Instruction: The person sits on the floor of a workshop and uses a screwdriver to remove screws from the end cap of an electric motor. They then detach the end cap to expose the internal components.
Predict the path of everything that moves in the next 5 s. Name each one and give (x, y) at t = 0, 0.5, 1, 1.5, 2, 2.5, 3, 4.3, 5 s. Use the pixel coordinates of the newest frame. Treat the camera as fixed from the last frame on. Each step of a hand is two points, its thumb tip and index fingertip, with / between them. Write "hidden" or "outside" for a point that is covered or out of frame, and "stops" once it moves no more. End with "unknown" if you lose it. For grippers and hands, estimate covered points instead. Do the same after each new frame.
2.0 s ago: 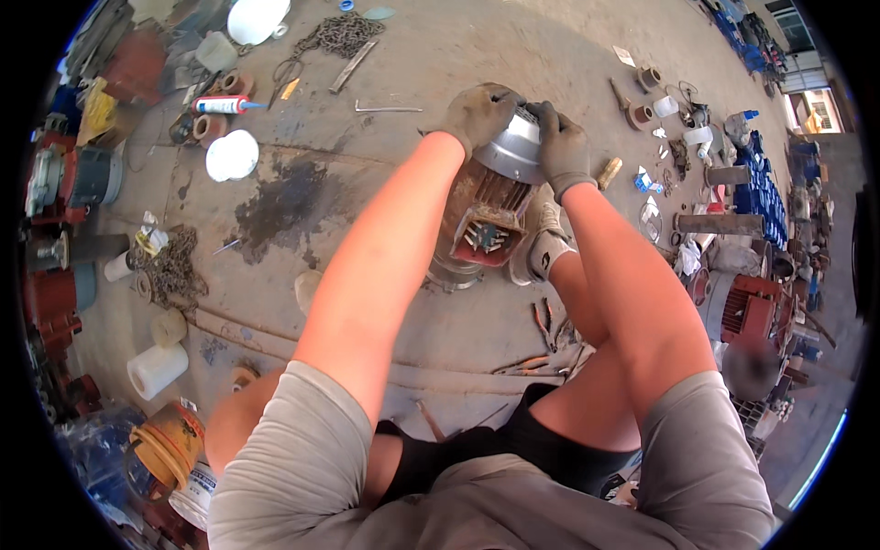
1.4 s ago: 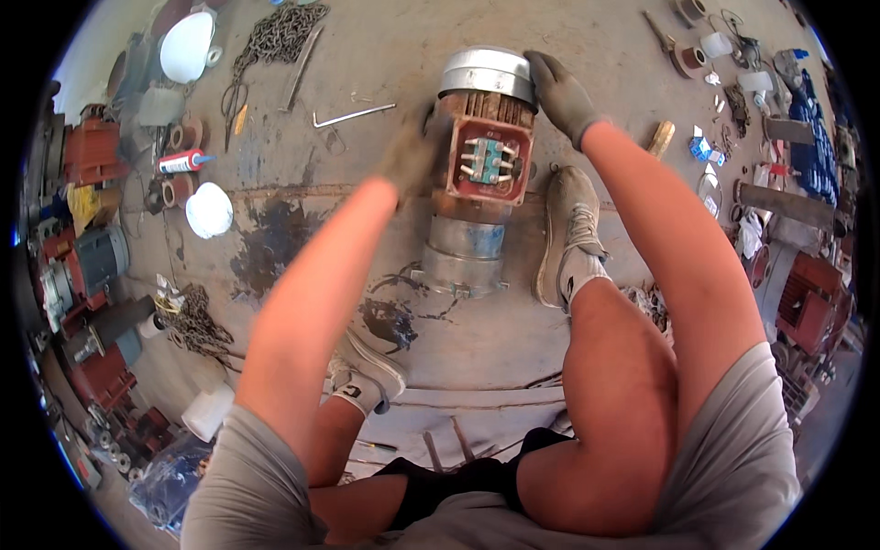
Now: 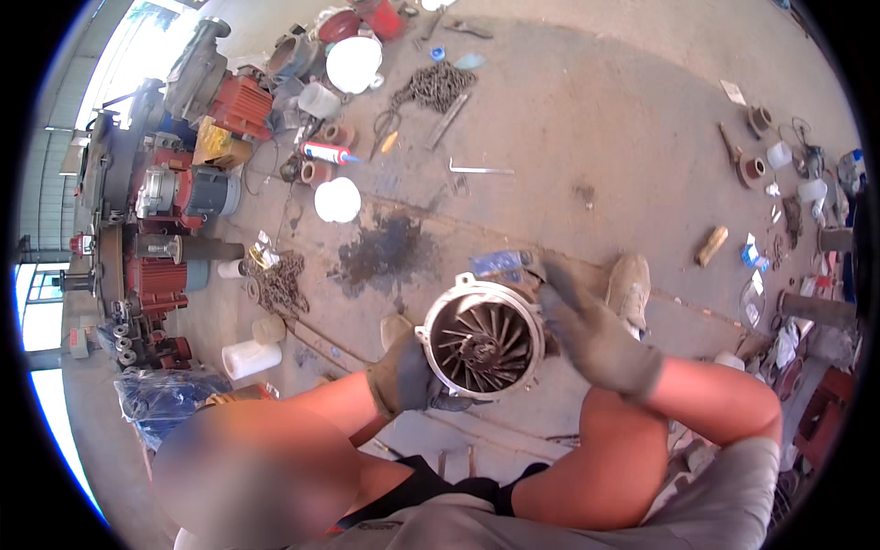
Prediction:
electric motor with pump impeller housing: (484, 331) (507, 331) (505, 329) (505, 329) (505, 329) (505, 329) (505, 329) (505, 329) (493, 329)
dirty grey rag: (672, 396) (672, 396) (672, 396) (672, 396) (672, 396) (673, 392) (717, 415) (515, 395) (517, 292)
left hand: (458, 320)/(496, 321) (445, 324)/(490, 336) (298, 379)/(364, 359) (444, 524)/(455, 485) (346, 368)/(336, 335) (346, 427)/(352, 396) (348, 461)/(362, 428) (441, 400)/(456, 369) (468, 377)/(471, 345)
right hand: (535, 315)/(536, 264) (494, 284)/(509, 240) (410, 389)/(420, 338) (431, 419)/(401, 399) unknown

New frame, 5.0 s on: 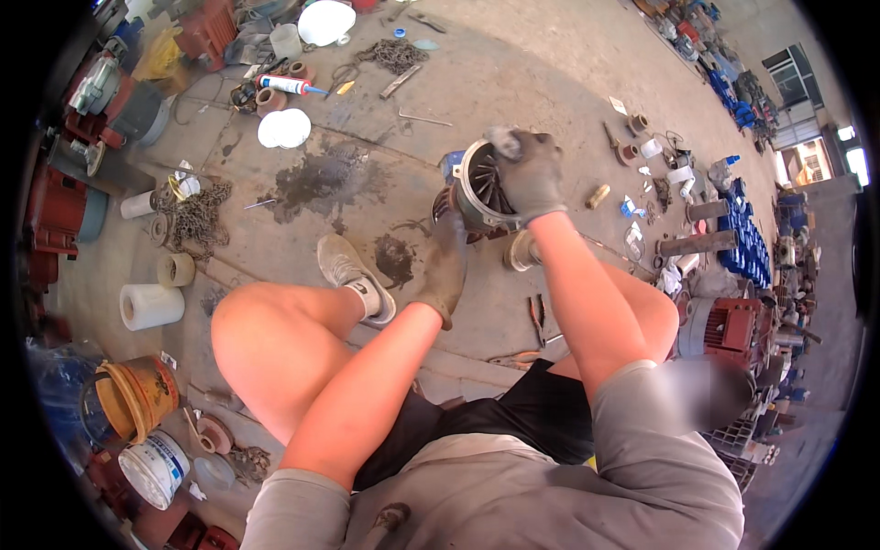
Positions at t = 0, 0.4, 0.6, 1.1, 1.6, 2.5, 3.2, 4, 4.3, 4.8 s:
electric motor with pump impeller housing: (476, 190) (494, 183) (493, 186) (494, 181) (494, 182) (492, 182) (495, 181) (491, 189) stops
dirty grey rag: (507, 146) (534, 155) (504, 123) (520, 149) (492, 279) (534, 158) (484, 302) (487, 281) (728, 312) (685, 370)
left hand: (459, 230)/(452, 210) (479, 207)/(478, 178) (491, 221)/(454, 180) (494, 221)/(453, 161) (497, 221)/(462, 161) (499, 215)/(474, 153) (484, 235)/(471, 186) (434, 271)/(427, 254) (401, 294)/(393, 273) (466, 345)/(472, 284)
right hand: (510, 152)/(521, 134) (551, 159)/(546, 133) (511, 139)/(508, 111) (529, 157)/(526, 141) (497, 278)/(501, 250) (542, 159)/(556, 139) (489, 309)/(495, 284) (496, 282)/(496, 251) (717, 301)/(735, 301) (657, 384)/(725, 334)

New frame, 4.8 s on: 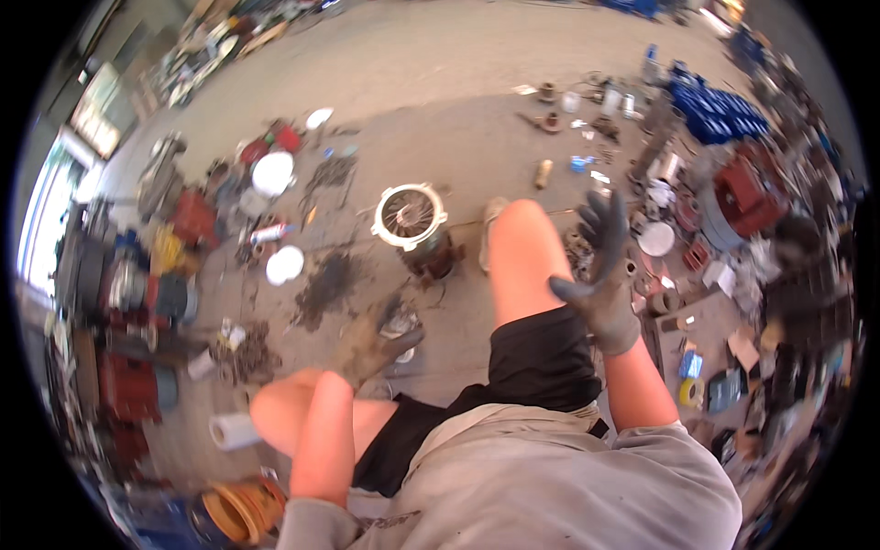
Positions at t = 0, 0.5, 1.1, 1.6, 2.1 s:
electric motor with pump impeller housing: (417, 230) (417, 230) (411, 226) (398, 231) (372, 195)
left hand: (414, 332)/(401, 291) (309, 280)/(293, 268) (349, 314)/(336, 301) (384, 280)/(379, 271) (374, 230)/(344, 207)
right hand: (548, 280)/(608, 196) (446, 280)/(420, 218) (442, 275)/(432, 223) (414, 243)/(418, 230) (356, 222)/(363, 223)

